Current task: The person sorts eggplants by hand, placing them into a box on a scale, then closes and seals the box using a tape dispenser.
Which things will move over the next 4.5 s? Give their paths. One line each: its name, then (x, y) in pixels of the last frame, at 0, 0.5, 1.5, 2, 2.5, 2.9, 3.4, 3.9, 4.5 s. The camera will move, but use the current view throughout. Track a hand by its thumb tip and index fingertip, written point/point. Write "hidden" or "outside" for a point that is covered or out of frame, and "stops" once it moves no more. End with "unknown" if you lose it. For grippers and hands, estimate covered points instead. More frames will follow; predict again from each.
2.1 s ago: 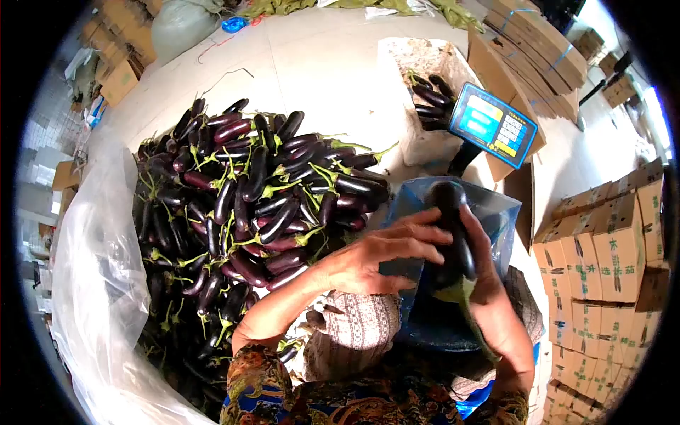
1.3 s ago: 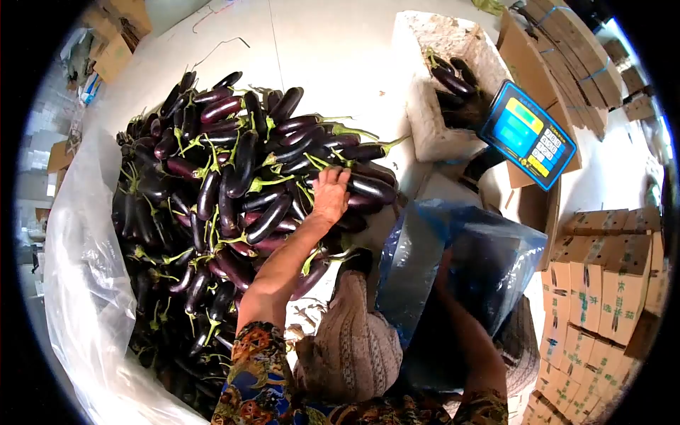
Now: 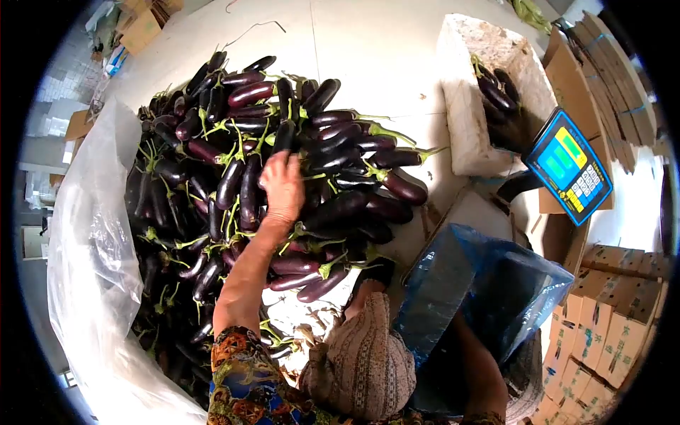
dark purple eggplant: (396, 158) (402, 159) (501, 342) (492, 278) (478, 275) (492, 279) stops
dark purple eggplant: (335, 141) (335, 141) (335, 141) (335, 141) (335, 141) (335, 141) (377, 107) (557, 321) (500, 282)
left hand: (295, 177)/(296, 155) (396, 168)/(386, 153) (472, 345)/(502, 314) (345, 199)/(345, 197) (334, 160)/(323, 143) (314, 157)/(320, 136) (368, 184)/(366, 134) (506, 313)/(512, 305) (469, 309)/(474, 304)
right hand: (455, 278)/(478, 270) (451, 279)/(472, 271) (486, 356)/(477, 327) (477, 289)/(483, 284) (460, 297)/(475, 285) (471, 317)/(470, 309) (478, 298)/(484, 287) (549, 346)/(556, 322) (494, 303)/(520, 284)

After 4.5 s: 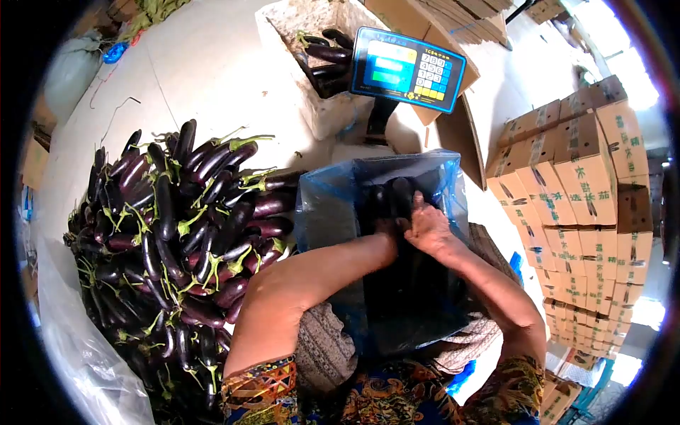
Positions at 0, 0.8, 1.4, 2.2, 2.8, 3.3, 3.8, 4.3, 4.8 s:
dark purple eggplant: (234, 225) (234, 225) (234, 225) (234, 225) (234, 225) (246, 208) hidden hidden hidden
reddish purple eggplant: (280, 182) (284, 174) (287, 169) (395, 207) hidden hidden hidden hidden hidden
left hand: (392, 243)/(396, 237) (319, 183)/(324, 170) (290, 176)/(278, 159) (256, 269)/(258, 260) (223, 253)/(211, 238) (241, 257)/(233, 225) (390, 250)/(398, 255) (394, 255)/(392, 250) (239, 257)/(235, 245)
right hand: (404, 225)/(420, 194) (401, 219)/(407, 209) (400, 223)/(397, 214) (403, 261)/(417, 241) (401, 249)/(399, 230) (398, 247)/(396, 239) (392, 242)/(390, 239) (401, 233)/(400, 231) (387, 246)/(387, 230)

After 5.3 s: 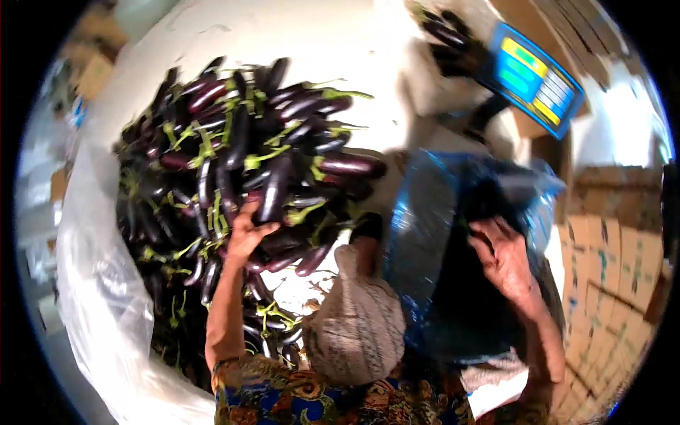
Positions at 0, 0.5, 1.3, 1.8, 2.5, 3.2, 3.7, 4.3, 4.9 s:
dark purple eggplant: (274, 189) (528, 271) hidden hidden hidden hidden hidden hidden hidden
dark purple eggplant: (238, 136) (238, 136) (238, 136) (238, 136) (242, 130) (398, 250) (497, 246) (470, 214) hidden
left hand: (275, 227)/(264, 203) (462, 265)/(491, 220) (328, 276)/(330, 270) (310, 267)/(310, 261) (251, 154)/(232, 148) (355, 278)/(377, 227) (514, 267)/(489, 261) (479, 242)/(473, 220) (367, 184)/(381, 182)
right hand: (479, 243)/(475, 232) (523, 315)/(531, 265) (436, 261)/(441, 242) (445, 270)/(448, 262) (447, 283)/(446, 274) (506, 299)/(535, 264) (475, 336)/(494, 285) (523, 253)/(549, 220) (519, 248)/(543, 214)

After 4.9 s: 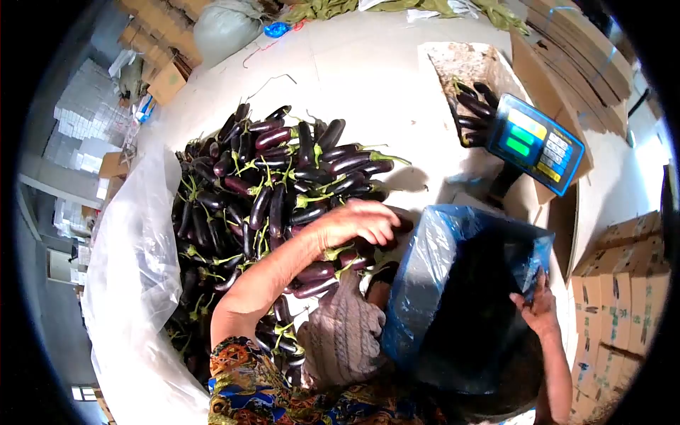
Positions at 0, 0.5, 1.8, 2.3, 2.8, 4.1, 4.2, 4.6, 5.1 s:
dark purple eggplant: (330, 135) (330, 135) (337, 157) (470, 287) hidden hidden hidden hidden hidden
dark purple eggplant: (348, 163) (348, 163) (348, 163) (348, 163) (348, 163) (348, 163) (369, 152) (379, 154) (369, 168)
left hand: (383, 222)/(394, 223) (324, 172)/(324, 168) (334, 172)/(354, 174) (477, 325)/(465, 320) (469, 330)/(484, 318) (368, 163)/(366, 145) (361, 165)/(355, 146) (371, 163)/(363, 150) (341, 163)/(369, 174)
right hand: (515, 297)/(541, 267) (513, 271)/(515, 262) (498, 295)/(499, 280) (496, 309)/(493, 297) (488, 305)/(487, 287) (487, 293)/(483, 283) (485, 292)/(482, 282) (485, 293)/(482, 281) (483, 291)/(481, 274)

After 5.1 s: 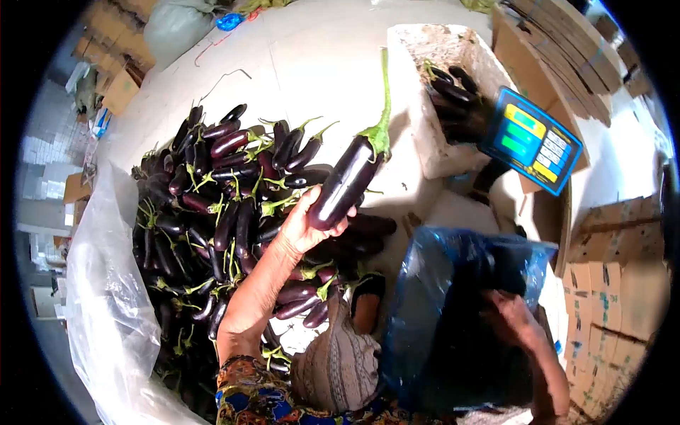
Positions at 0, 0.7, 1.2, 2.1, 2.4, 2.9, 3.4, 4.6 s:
dark purple eggplant: (345, 183) (503, 328) (472, 283) (472, 275) (473, 273) hidden hidden hidden
dark purple eggplant: (308, 176) (308, 176) (308, 176) (308, 176) (308, 176) (311, 176) (345, 198) (486, 363)
left hand: (312, 182)/(347, 191) (472, 318)/(511, 289) (339, 288)/(345, 271) (330, 217)/(309, 204) (312, 218)/(304, 206) (301, 193)/(296, 175) (331, 229)/(317, 192) (459, 391)/(507, 288)
right hand: (484, 310)/(481, 293) (533, 339)/(508, 328) (451, 311)/(470, 280) (453, 313)/(467, 281) (454, 314)/(466, 280) (451, 313)/(464, 278) (457, 315)/(464, 283) (504, 399)/(515, 346)

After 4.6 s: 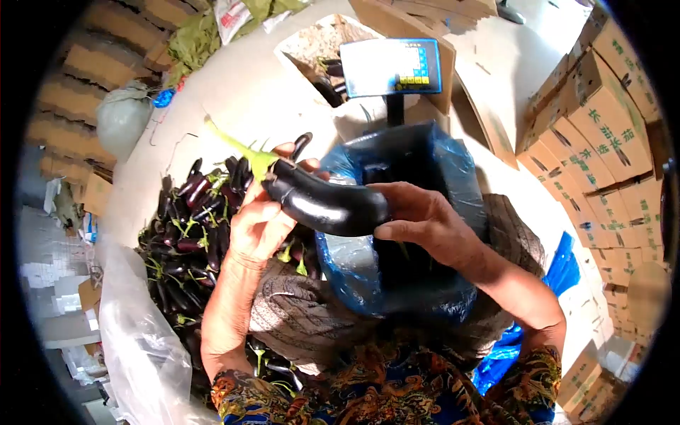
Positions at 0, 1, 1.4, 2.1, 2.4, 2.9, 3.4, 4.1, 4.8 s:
dark purple eggplant: (327, 204) (357, 232) (376, 235) (386, 258) (385, 262) (391, 267) (395, 270) (404, 273) hidden
left hand: (275, 209)/(295, 144) (352, 208)/(335, 174) (384, 222)/(360, 199) (385, 262)/(385, 246) (387, 266)/(386, 254) (389, 269)/(388, 260) (388, 268)/(388, 257) (396, 270)/(404, 260) (394, 280)/(392, 277)
right hand: (381, 237)/(365, 189) (434, 224)/(426, 207) (445, 248)/(436, 238) (427, 250)/(427, 231) (422, 264)/(426, 247) (417, 276)/(419, 244) (418, 260)/(425, 246) (417, 263)/(426, 257) (423, 251)/(427, 248)

